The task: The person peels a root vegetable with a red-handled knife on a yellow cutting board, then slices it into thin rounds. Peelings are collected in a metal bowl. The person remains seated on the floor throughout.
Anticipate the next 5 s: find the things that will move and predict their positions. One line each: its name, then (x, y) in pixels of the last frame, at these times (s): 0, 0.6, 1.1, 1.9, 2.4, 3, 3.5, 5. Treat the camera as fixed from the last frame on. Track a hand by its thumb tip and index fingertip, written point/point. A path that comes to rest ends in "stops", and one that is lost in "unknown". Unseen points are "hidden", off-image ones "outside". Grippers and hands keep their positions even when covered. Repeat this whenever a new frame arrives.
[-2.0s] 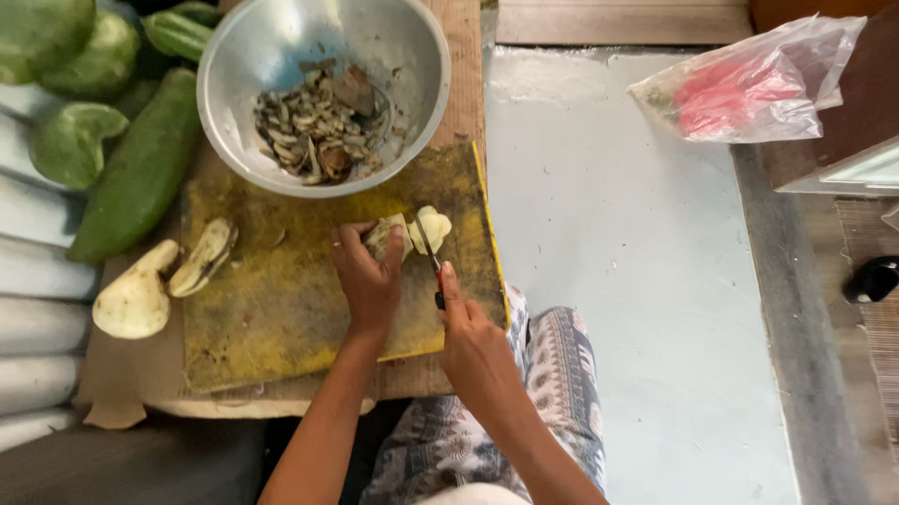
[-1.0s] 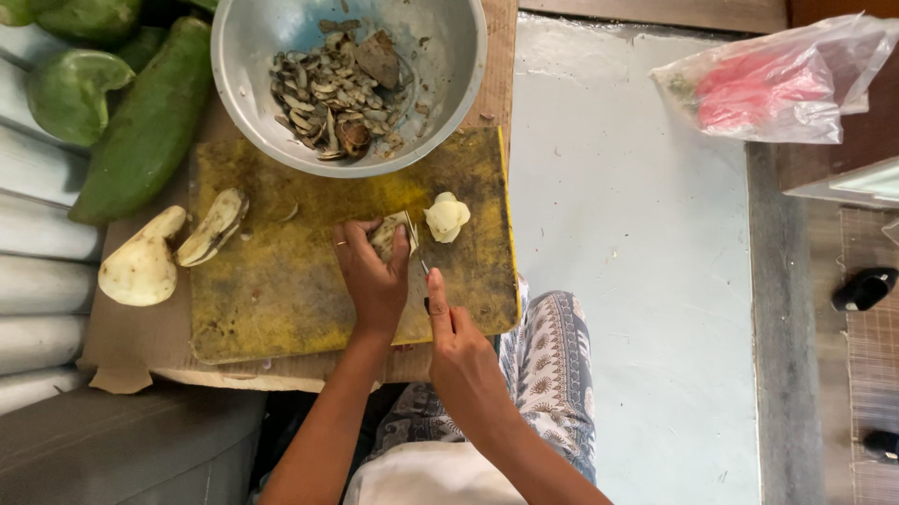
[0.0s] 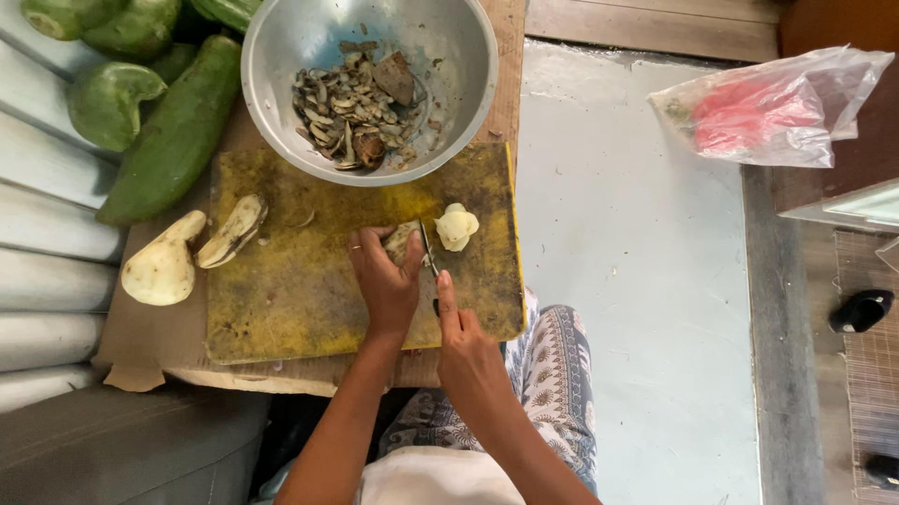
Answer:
right hand: (460, 342)/(447, 275) (455, 333)/(446, 268) (451, 321)/(445, 259) (463, 353)/(453, 284) (454, 334)/(444, 271) (469, 346)/(464, 281) (459, 345)/(448, 280) (454, 336)/(447, 273)

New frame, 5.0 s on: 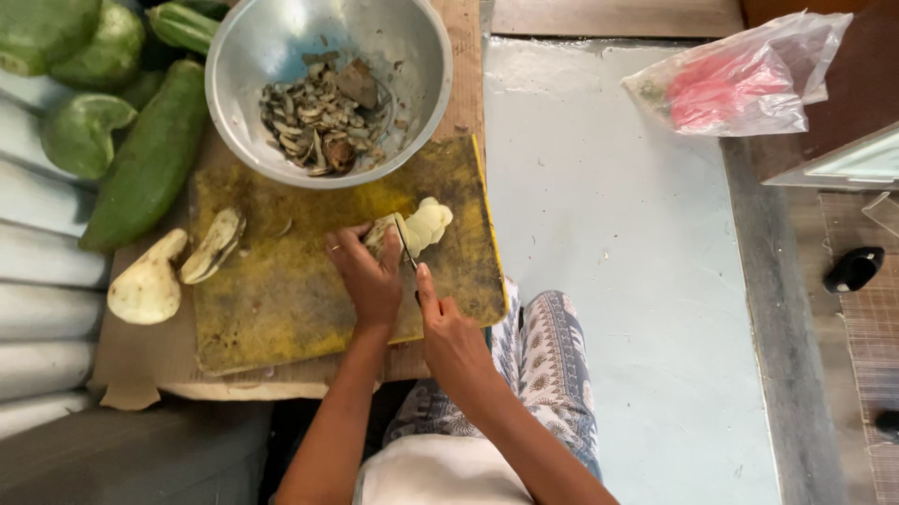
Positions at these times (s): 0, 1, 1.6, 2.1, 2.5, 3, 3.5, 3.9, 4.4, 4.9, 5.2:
red-handled knife: (414, 262) (434, 278) (430, 271) (429, 275) (415, 271) (398, 273) (402, 272) (402, 279) (390, 247) (411, 281) (399, 257)
peeled root vegetable: (384, 236) (374, 244) (372, 248) (370, 256) (366, 249) stops
left hand: (395, 227)/(369, 227) (396, 258)/(361, 231) (384, 265)/(364, 228) (392, 280)/(363, 247) (382, 264)/(355, 237) (381, 259)/(356, 244) stops
right hand: (441, 326)/(428, 265) (448, 327)/(451, 277) (445, 322)/(446, 270) (443, 322)/(444, 273) (434, 324)/(428, 278) (433, 342)/(409, 277) (434, 331)/(415, 273) (438, 344)/(415, 283) (419, 313)/(401, 251) (450, 350)/(430, 289) (425, 328)/(414, 267)

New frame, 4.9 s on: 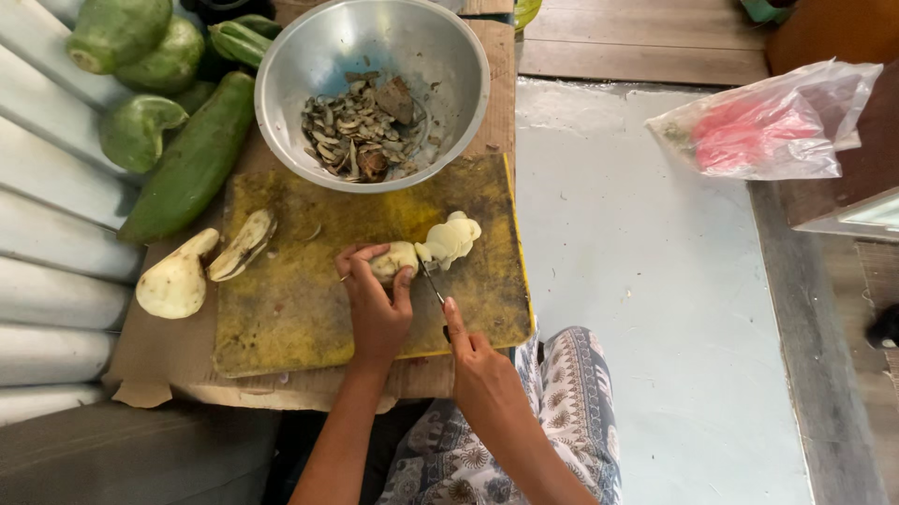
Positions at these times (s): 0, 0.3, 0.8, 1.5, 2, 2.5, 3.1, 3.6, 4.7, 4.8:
red-handled knife: (437, 295) (426, 270) (456, 298) (425, 277) (426, 281) (428, 289) (419, 264) (430, 291) (426, 288) (427, 284)
right hand: (474, 366)/(456, 304) (449, 343)/(441, 281) (476, 358)/(474, 298) (453, 350)/(441, 283) (449, 345)/(439, 282) (456, 358)/(442, 293) (445, 333)/(431, 267) (453, 360)/(445, 297) stops

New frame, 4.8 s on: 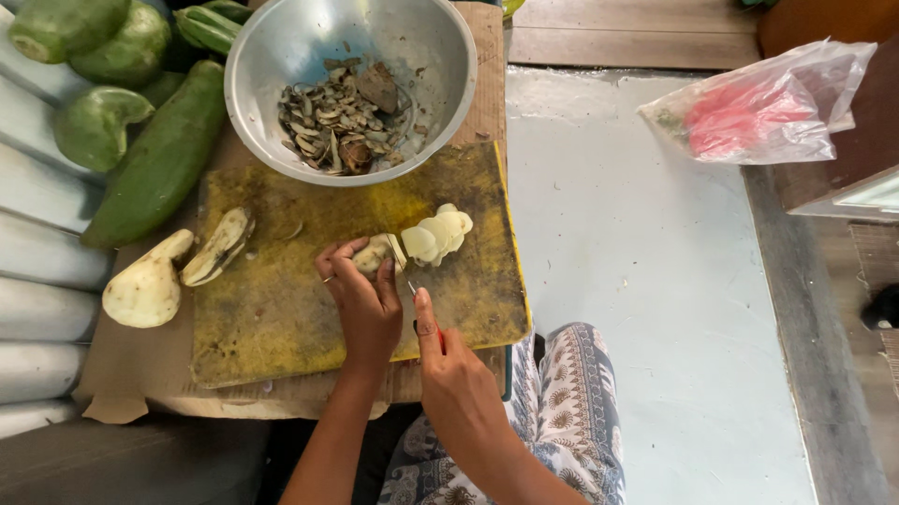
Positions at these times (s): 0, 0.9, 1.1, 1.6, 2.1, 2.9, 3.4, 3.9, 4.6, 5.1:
red-handled knife: (413, 286) (408, 272) (404, 261) (406, 263) (419, 292) (402, 261) (406, 271) (412, 285) (434, 319) (418, 293)
right hand: (444, 364)/(428, 293) (438, 347)/(424, 278) (438, 336)/(420, 266) (436, 334)/(421, 266) (455, 368)/(441, 296) (432, 335)/(417, 268) (430, 340)/(420, 276) (435, 351)/(429, 289) (465, 380)/(455, 318) (447, 360)/(437, 294)

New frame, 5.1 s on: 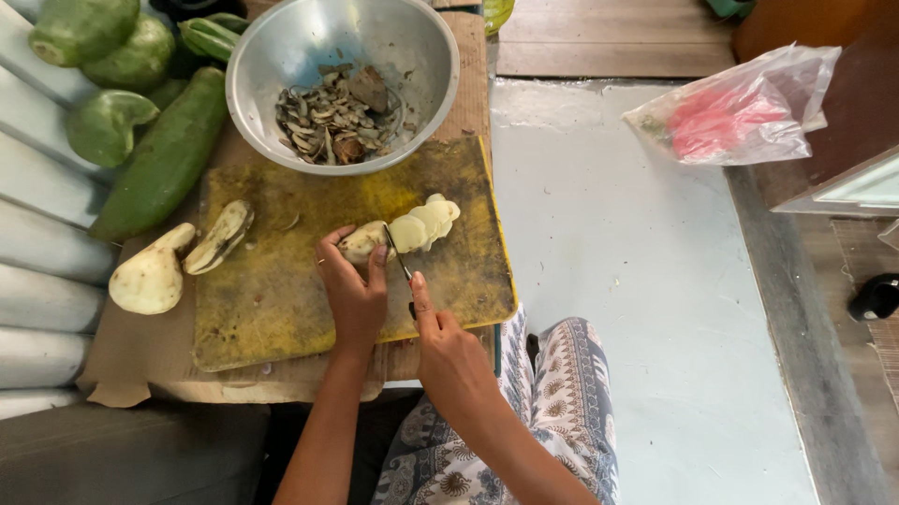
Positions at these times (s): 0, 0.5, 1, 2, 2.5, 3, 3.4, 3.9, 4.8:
red-handled knife: (406, 274) (403, 267) (399, 264) (402, 272) (411, 296) (418, 290) (410, 277) (391, 277) (413, 289)
left hand: (383, 246)/(351, 232) (383, 245)/(352, 229) (384, 246)/(350, 231) (386, 252)/(353, 238) (386, 249)/(352, 234) (359, 266)/(337, 237) (363, 243)/(329, 217) stops
right hand: (435, 338)/(424, 274) (431, 335)/(414, 271) (429, 334)/(411, 266) (422, 335)/(415, 270) (436, 357)/(426, 297) (445, 345)/(436, 287) (437, 336)/(426, 277) (428, 351)/(405, 282) (452, 355)/(427, 287)

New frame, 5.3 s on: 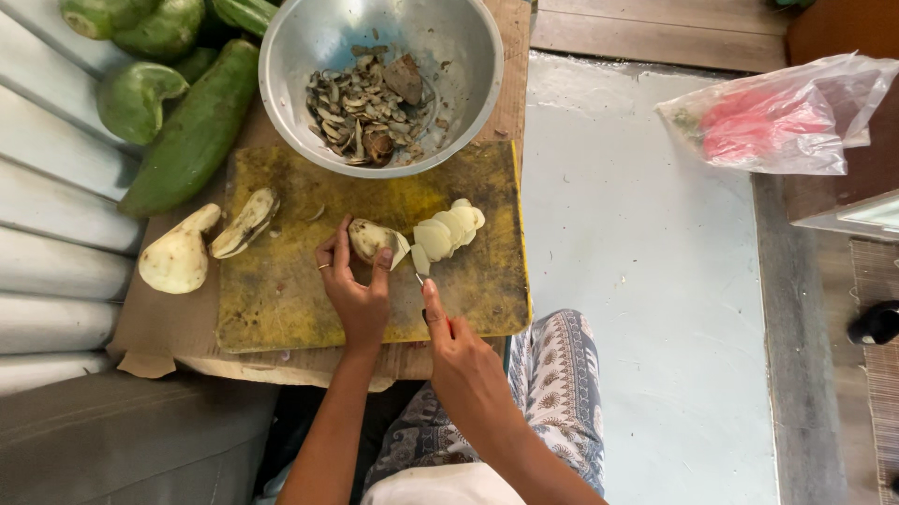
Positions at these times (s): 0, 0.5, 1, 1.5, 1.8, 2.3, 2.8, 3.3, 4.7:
red-handled knife: (420, 279) (410, 254) (434, 291) (422, 276) (417, 274) (410, 255) (442, 284) (425, 278) (415, 267)
right hand: (453, 351)/(433, 283) (441, 319)/(422, 258) (463, 354)/(451, 293) (448, 338)/(436, 276) (455, 338)/(428, 278) (440, 323)/(423, 260) (462, 331)/(456, 283) (457, 338)/(441, 277) (450, 326)/(427, 270)

